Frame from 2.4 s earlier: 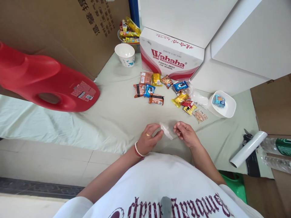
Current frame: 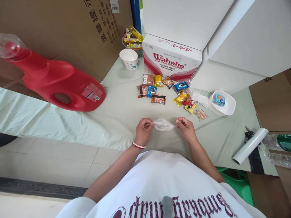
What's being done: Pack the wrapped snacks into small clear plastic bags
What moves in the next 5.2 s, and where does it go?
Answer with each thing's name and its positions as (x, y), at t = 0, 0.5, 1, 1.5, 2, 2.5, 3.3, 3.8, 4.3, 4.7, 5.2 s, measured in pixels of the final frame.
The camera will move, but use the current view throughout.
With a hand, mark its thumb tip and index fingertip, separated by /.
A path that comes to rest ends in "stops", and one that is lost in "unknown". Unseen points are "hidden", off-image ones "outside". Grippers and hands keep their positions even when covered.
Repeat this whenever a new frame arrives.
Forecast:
clear plastic bag: (164, 125) (166, 123) (168, 127) (170, 128) (161, 121) (167, 130) (165, 131) (161, 126) (171, 124) (164, 132) (163, 133)
left hand: (154, 123)/(152, 124) (152, 124)/(150, 126) (163, 121)/(163, 122) (165, 124)/(165, 124) (158, 123)/(160, 122) (161, 129)/(164, 128) (144, 119)/(142, 122) (160, 127)/(155, 122) (158, 125)/(155, 128) (145, 124)/(142, 126) (151, 139)/(155, 138)
right hand: (176, 120)/(175, 123) (175, 119)/(177, 121) (175, 123)/(176, 124) (180, 123)/(179, 124) (185, 121)/(184, 123) (171, 123)/(171, 126) (196, 132)/(198, 132) (166, 126)/(163, 126) (182, 124)/(184, 123) (188, 124)/(190, 126) (182, 122)/(184, 124)

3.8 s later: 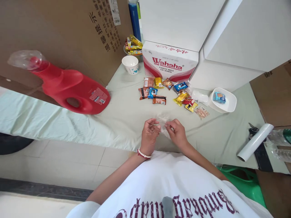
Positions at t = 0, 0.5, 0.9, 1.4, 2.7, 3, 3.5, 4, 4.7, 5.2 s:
clear plastic bag: (162, 125) (172, 122) (166, 130) (165, 132) (162, 124) (163, 122) (168, 131) stops
yellow wrapped snack: (181, 98) (181, 98) (181, 98) (181, 98) (181, 98) (181, 98) (181, 98) (182, 95) (162, 124) (162, 124)
red wrapped snack: (188, 102) (188, 102) (188, 102) (188, 102) (188, 102) (188, 102) (188, 102) (188, 102) (186, 100) (177, 112)
left hand: (161, 125)/(156, 121) (159, 124)/(157, 127) (147, 124)/(144, 126) (153, 138)/(158, 136) (146, 120)/(143, 111) (151, 126)/(154, 119) (150, 127)/(152, 118) (153, 131)/(152, 119) (150, 132)/(155, 125) (148, 134)/(151, 125)
right hand: (166, 124)/(164, 125) (182, 121)/(184, 121) (189, 122)/(191, 124) (183, 120)/(185, 123) (187, 138)/(182, 135) (183, 127)/(190, 121) (194, 124)/(193, 120) (186, 95)/(184, 91) (185, 104)/(187, 99) (180, 115)/(176, 106)

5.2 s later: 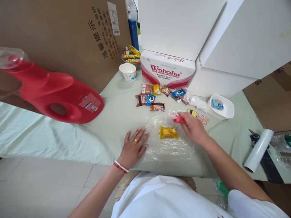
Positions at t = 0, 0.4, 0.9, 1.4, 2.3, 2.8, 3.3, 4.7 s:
clear plastic bag: (167, 140) (167, 140) (171, 140) (169, 133) (171, 130) (171, 130) (171, 131) (164, 131)
red wrapped snack: (178, 119) (168, 133) (170, 131) stops
left hand: (145, 145)/(149, 134) (148, 167)/(153, 144) (152, 155)/(164, 147) (152, 140)/(151, 142) (153, 129)/(151, 130) (157, 129)/(149, 118) (158, 128)/(152, 114) (150, 124)/(152, 126)
right hand: (181, 122)/(176, 113) (172, 140)/(168, 128) (181, 161)/(178, 151) (186, 132)/(186, 136) (166, 119)/(167, 119) (163, 118)/(165, 118) (156, 117)/(154, 116) (174, 142)/(165, 135)

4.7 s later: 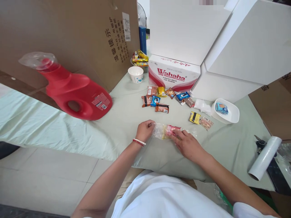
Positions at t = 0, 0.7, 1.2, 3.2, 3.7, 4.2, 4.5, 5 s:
clear plastic bag: (167, 131) (178, 132) (171, 128) (219, 109) (222, 112) stops
yellow wrapped snack: (164, 133) hidden hidden (218, 110) (221, 113) stops
clear plastic bag: (203, 106) (203, 106) (203, 106) (203, 106) (203, 106) (208, 107) (174, 141) (175, 150)
left hand: (155, 124)/(156, 126) (174, 132)/(175, 132) (171, 131)/(167, 123) (140, 146)/(139, 144) (139, 147)/(141, 146) (142, 148)/(144, 147) (176, 148)/(171, 139) (167, 137)/(163, 141)
right hand: (177, 143)/(168, 135) (187, 135)/(189, 132) (176, 130)/(173, 130) (222, 111)/(221, 110) (217, 99)/(213, 98) (206, 107)/(206, 108) (180, 143)/(179, 142) (190, 141)/(192, 146)

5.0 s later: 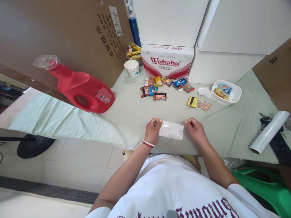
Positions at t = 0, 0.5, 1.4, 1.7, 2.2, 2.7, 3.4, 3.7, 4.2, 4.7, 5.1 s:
clear plastic bag: (172, 130) (166, 128) (159, 125) (156, 121) (160, 119) (167, 121) (164, 125) (162, 125) (162, 120) (160, 127) (166, 128)
left hand: (163, 119)/(161, 123) (151, 114)/(153, 116) (144, 123)/(141, 124) (138, 116)/(140, 121) (157, 118)/(158, 123) (160, 122)/(159, 126) (148, 135)/(157, 133) (160, 120)/(164, 125) (159, 117)/(160, 122) (143, 113)/(140, 115) (157, 127)/(158, 119)
right hand: (185, 121)/(188, 126) (170, 126)/(171, 128) (172, 117)/(174, 120) (173, 119)/(174, 122) (176, 129)/(178, 134) (175, 118)/(175, 123) (175, 122)/(172, 122) (169, 126)/(163, 123) (169, 118)/(171, 120) (183, 114)/(184, 118) (187, 119)/(186, 122)

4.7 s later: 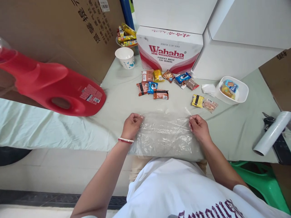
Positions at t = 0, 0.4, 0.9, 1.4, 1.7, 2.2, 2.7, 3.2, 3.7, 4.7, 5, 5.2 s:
clear plastic bag: (165, 133) (171, 133) (171, 133) (171, 133) (171, 133) (171, 133) (171, 133) (171, 133) (171, 133) (164, 124) (166, 123) (175, 123)
dark snack packet with white edges: (181, 84) (181, 84) (182, 85) (182, 96) (168, 128) (170, 128) (169, 128) hidden hidden hidden hidden hidden
brown snack packet with red ends: (191, 84) (191, 84) (191, 84) (191, 84) (191, 84) (191, 84) (190, 81) (170, 127) (169, 128) (169, 128) (169, 128) (175, 127)
left hand: (144, 117)/(140, 118) (160, 131)/(161, 122) (158, 131)/(158, 119) (160, 133)/(154, 116) (157, 130)/(155, 117) (153, 129)/(151, 117) (153, 129)/(150, 117) (154, 129)/(151, 117) (150, 130)/(148, 118) (139, 120)/(140, 124) (148, 142)/(153, 136) (169, 132)/(174, 126)
right hand: (190, 117)/(190, 121) (193, 123)/(191, 124) (181, 88)/(183, 86) (188, 94)/(187, 99) (171, 122)/(170, 118) (172, 120)/(172, 114) (193, 82)/(191, 81) (170, 120)/(166, 120) (168, 136)/(165, 121) (184, 120)/(184, 122) (184, 119)/(184, 121) (178, 109)/(177, 106)

